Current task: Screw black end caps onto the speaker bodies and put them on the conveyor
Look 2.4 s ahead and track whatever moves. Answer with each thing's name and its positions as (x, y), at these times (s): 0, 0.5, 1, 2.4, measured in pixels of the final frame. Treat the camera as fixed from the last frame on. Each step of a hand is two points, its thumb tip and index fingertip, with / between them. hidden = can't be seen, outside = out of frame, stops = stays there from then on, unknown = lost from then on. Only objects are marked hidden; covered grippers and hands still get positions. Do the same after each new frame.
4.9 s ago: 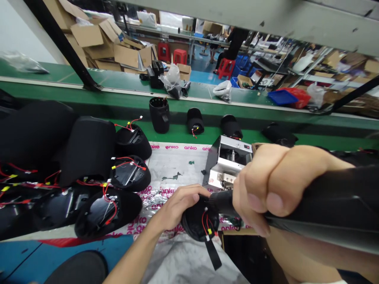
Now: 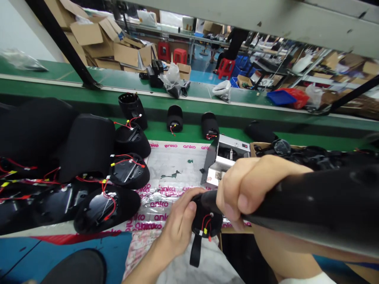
black speaker body with end cap and strap: (207, 216) (199, 215) (201, 214) (203, 215)
black electric screwdriver: hidden (288, 218) (369, 206) (334, 254)
left hand: (194, 203)/(209, 194) (199, 213)/(205, 193) (213, 230)/(195, 192) (215, 194)/(222, 210)

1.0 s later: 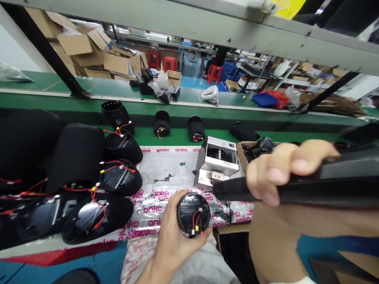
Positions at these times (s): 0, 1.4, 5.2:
black electric screwdriver: (299, 183) (274, 222) hidden
left hand: (205, 228)/(186, 193) (204, 192)/(211, 207) (194, 245)/(193, 192)

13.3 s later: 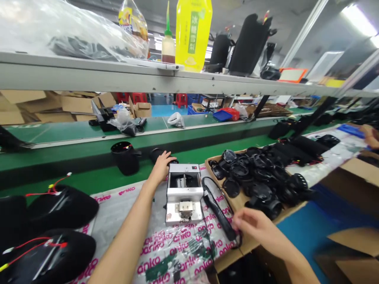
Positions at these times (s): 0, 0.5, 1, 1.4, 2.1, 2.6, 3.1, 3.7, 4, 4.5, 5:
black speaker body with red wires: (162, 157) (155, 157) (137, 225) (138, 270) (137, 274) (137, 280) (138, 282) (137, 283) (141, 282) outside outside
black round end cap with strap: (231, 187) (230, 186) (247, 213) (178, 263) (170, 241) (162, 238) (163, 247) (152, 262) (155, 257) outside outside
left hand: (169, 163)/(174, 154) (163, 162)/(151, 150) (150, 232)/(121, 207) outside/(118, 250) (139, 252)/(146, 250) (143, 255)/(145, 257) (144, 255)/(147, 259) (140, 255)/(140, 269) (144, 253)/(141, 268) (142, 277)/(147, 252) outside/(114, 254)
right hand: (231, 215)/(232, 223) (229, 195)/(231, 190) (257, 199)/(242, 202) (187, 242)/(170, 233) (178, 225)/(164, 217) (167, 231)/(156, 212) (169, 243)/(155, 222) outside/(142, 239) (148, 278)/(144, 236) outside/(116, 253) outside/(148, 238)

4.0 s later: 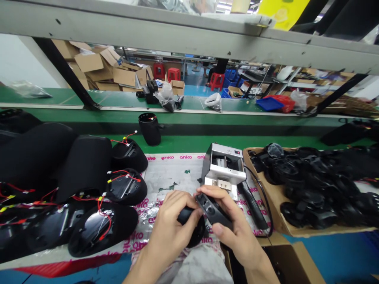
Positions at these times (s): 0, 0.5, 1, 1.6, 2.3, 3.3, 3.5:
black speaker body with red wires: (191, 225) (188, 230) (189, 228) (188, 210) stops
black round end cap with strap: (214, 212) (192, 229) (190, 226) (189, 206) stops
left hand: (196, 206)/(196, 216) (191, 222)/(197, 207) (160, 214)/(171, 199) (177, 197)/(187, 188) (171, 200)/(178, 193) (176, 187)/(191, 188) (179, 192)/(193, 190)
right hand: (209, 224)/(202, 194) (196, 258)/(182, 198) (169, 253)/(200, 196) (201, 202)/(198, 186) (198, 211)/(198, 197) (194, 226)/(199, 198) (199, 226)/(201, 200)

